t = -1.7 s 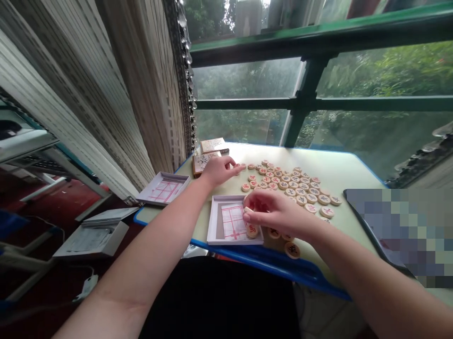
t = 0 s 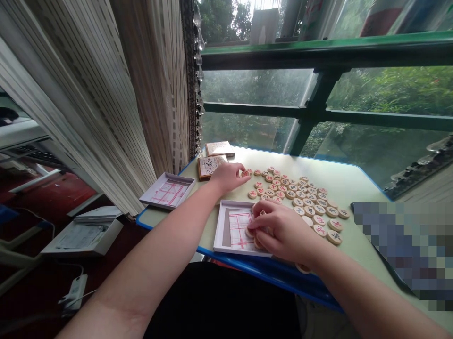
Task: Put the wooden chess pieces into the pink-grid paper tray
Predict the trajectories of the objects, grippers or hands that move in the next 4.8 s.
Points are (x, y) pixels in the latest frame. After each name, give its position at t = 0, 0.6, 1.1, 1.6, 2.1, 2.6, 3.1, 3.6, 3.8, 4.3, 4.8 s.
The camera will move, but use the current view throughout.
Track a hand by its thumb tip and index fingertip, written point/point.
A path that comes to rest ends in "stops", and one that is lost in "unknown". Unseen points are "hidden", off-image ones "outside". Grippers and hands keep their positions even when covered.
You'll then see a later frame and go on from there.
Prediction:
round wooden chess piece, red character: (251, 233) (255, 233) (258, 234) (262, 232) stops
round wooden chess piece, red character: (244, 173) (243, 173) (242, 173) (245, 173) (257, 185) (258, 185) (261, 190) (265, 190) (265, 194) (262, 219) (258, 220)
left hand: (251, 177)/(244, 173) (249, 176)/(243, 173) (248, 175)/(241, 173) (249, 177)/(244, 172) (264, 188)/(255, 186) (263, 189)/(257, 189) (262, 198)/(260, 193) (261, 194)/(262, 192) (262, 193)/(262, 192) (253, 208)/(255, 199) (251, 207)/(252, 203)
right hand: (258, 230)/(249, 234) (260, 226)/(256, 235) (264, 228)/(255, 237) (265, 213)/(257, 220) (262, 199)/(262, 192) (263, 199)/(260, 185) (262, 199)/(258, 194) (264, 197)/(261, 189) (264, 200)/(260, 193) (270, 232)/(261, 225) (270, 237)/(260, 230)

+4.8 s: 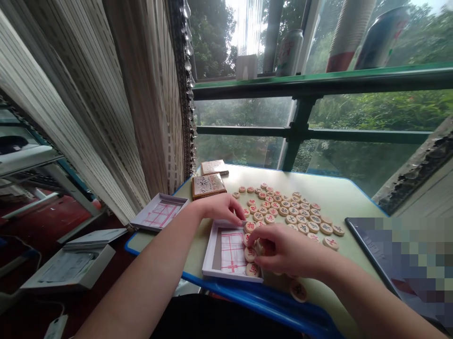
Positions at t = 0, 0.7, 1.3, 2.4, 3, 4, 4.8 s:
round wooden chess piece, red character: (248, 240) (252, 238) (254, 237) (250, 229) stops
left hand: (242, 227)/(244, 222) (244, 225)/(245, 222) (244, 225)/(245, 222) (248, 209)/(241, 213) (248, 201)/(240, 209) (248, 201)/(242, 206) (246, 202)/(242, 205)
right hand: (260, 259)/(251, 251) (256, 245)/(247, 247) (254, 231)/(252, 238) (272, 204)/(276, 194) (272, 202)/(276, 194) (277, 203)/(275, 199) (266, 187)/(265, 183)

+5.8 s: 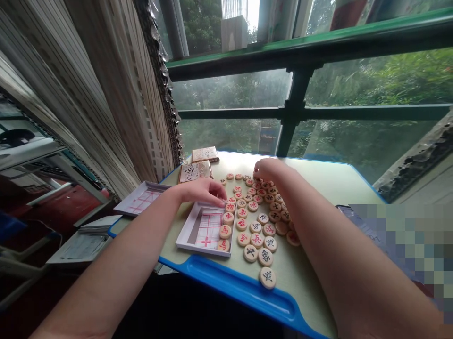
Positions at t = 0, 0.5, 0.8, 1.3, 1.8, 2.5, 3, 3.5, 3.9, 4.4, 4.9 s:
white paper tray with pink grid: (207, 229) (199, 220) (205, 216) (204, 215) stops
round wooden chess piece, red character: (257, 176) (243, 172) (210, 199) (211, 213) stops
round wooden chess piece, red character: hidden hidden hidden hidden hidden hidden (252, 215) (248, 220) (230, 214) (218, 222) (220, 224)
left hand: (223, 206)/(225, 202) (212, 201)/(217, 200) (212, 197)/(216, 197) (211, 198)/(218, 194) (214, 209)/(227, 188) (219, 213)/(232, 193) (219, 194)/(224, 185) (216, 190)/(221, 189) (218, 195)/(223, 190) stops
right hand: (255, 177)/(258, 173) (241, 173)/(243, 174) (224, 223)/(215, 207) (226, 225)/(226, 218) (236, 214)/(229, 208) (257, 203)/(255, 201) (246, 215)/(259, 218) (245, 220)/(253, 220) (230, 216)/(236, 215) (219, 225)/(218, 224) (220, 224)/(224, 226)

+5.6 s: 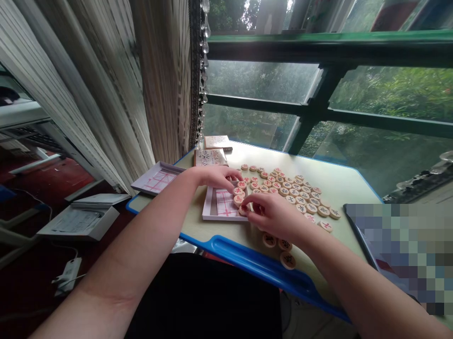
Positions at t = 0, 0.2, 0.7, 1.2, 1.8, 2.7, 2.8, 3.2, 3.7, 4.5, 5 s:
round wooden chess piece, red character: (243, 210) (243, 210) (244, 210) (245, 210) (243, 212) (243, 211) (244, 211) (240, 223) stops
left hand: (233, 192)/(242, 182) (234, 196)/(243, 182) (234, 199)/(243, 182) (236, 196)/(242, 182) (231, 191)/(242, 184) (236, 193)/(241, 185) (236, 193)/(241, 185) (237, 193)/(241, 185) (238, 186)/(245, 184) (243, 188)/(245, 186) (244, 189)/(245, 187)
right hand: (246, 212)/(242, 210) (248, 212)/(241, 209) (249, 212)/(244, 210) (252, 208)/(249, 210) (245, 210)/(240, 204) (249, 208)/(250, 209) (251, 205)/(253, 209) (254, 199)/(256, 206) (287, 170)/(285, 170) (276, 174)/(272, 174) (274, 176)/(271, 175)

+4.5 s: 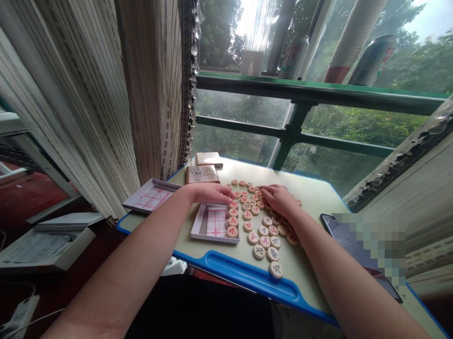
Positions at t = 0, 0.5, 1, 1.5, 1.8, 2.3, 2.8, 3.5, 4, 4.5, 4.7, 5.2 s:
round wooden chess piece, red character: hidden (261, 193) (261, 193) (253, 188) (242, 193) (230, 192) (229, 198) (228, 205) (227, 209) (225, 209) (225, 210) (226, 205)
left hand: (234, 203)/(235, 201) (234, 203)/(235, 201) (233, 202)/(234, 200) (238, 195)/(236, 193) (243, 196)/(244, 191) (230, 196)/(230, 194) (226, 205)/(227, 200) (231, 205)/(229, 198) (229, 207)/(226, 204) (222, 212)/(227, 209) (222, 212)/(228, 209) (226, 209)/(227, 204)
right hand: (262, 188)/(259, 188) (260, 190)/(258, 189) (262, 191)/(260, 190) (253, 189)/(253, 183) (241, 195)/(242, 190) (249, 196)/(244, 192) (258, 196)/(252, 192) (263, 196)/(255, 192) (261, 196)/(254, 192) (258, 195)/(253, 192) (255, 194)/(253, 193) (254, 190)/(251, 196)

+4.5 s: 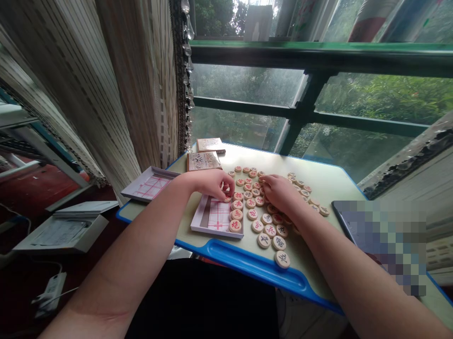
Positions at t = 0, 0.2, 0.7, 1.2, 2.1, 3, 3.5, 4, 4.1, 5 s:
white paper tray with pink grid: (218, 214) (218, 214) (226, 208) (226, 204) (225, 204) (225, 204) (225, 204) (220, 200) stops
round wooden chess piece, red character: (228, 198) (228, 199) (229, 193) (230, 190) stops
left hand: (225, 200)/(230, 197) (225, 201)/(232, 198) (229, 198)/(231, 192) (230, 194)/(229, 188) (230, 192)/(228, 190) (227, 191)/(229, 192) (228, 183)/(228, 181) (226, 183)/(229, 183) (226, 182)/(229, 183) (233, 180)/(235, 178)
right hand: (263, 182)/(258, 180) (261, 182)/(259, 181) (259, 177)/(256, 183) (256, 179)/(256, 181) (255, 186)/(257, 186) (253, 187)/(255, 185) (256, 187)/(255, 187) (255, 186)/(253, 178) (254, 186)/(249, 181) (251, 181)/(252, 176)

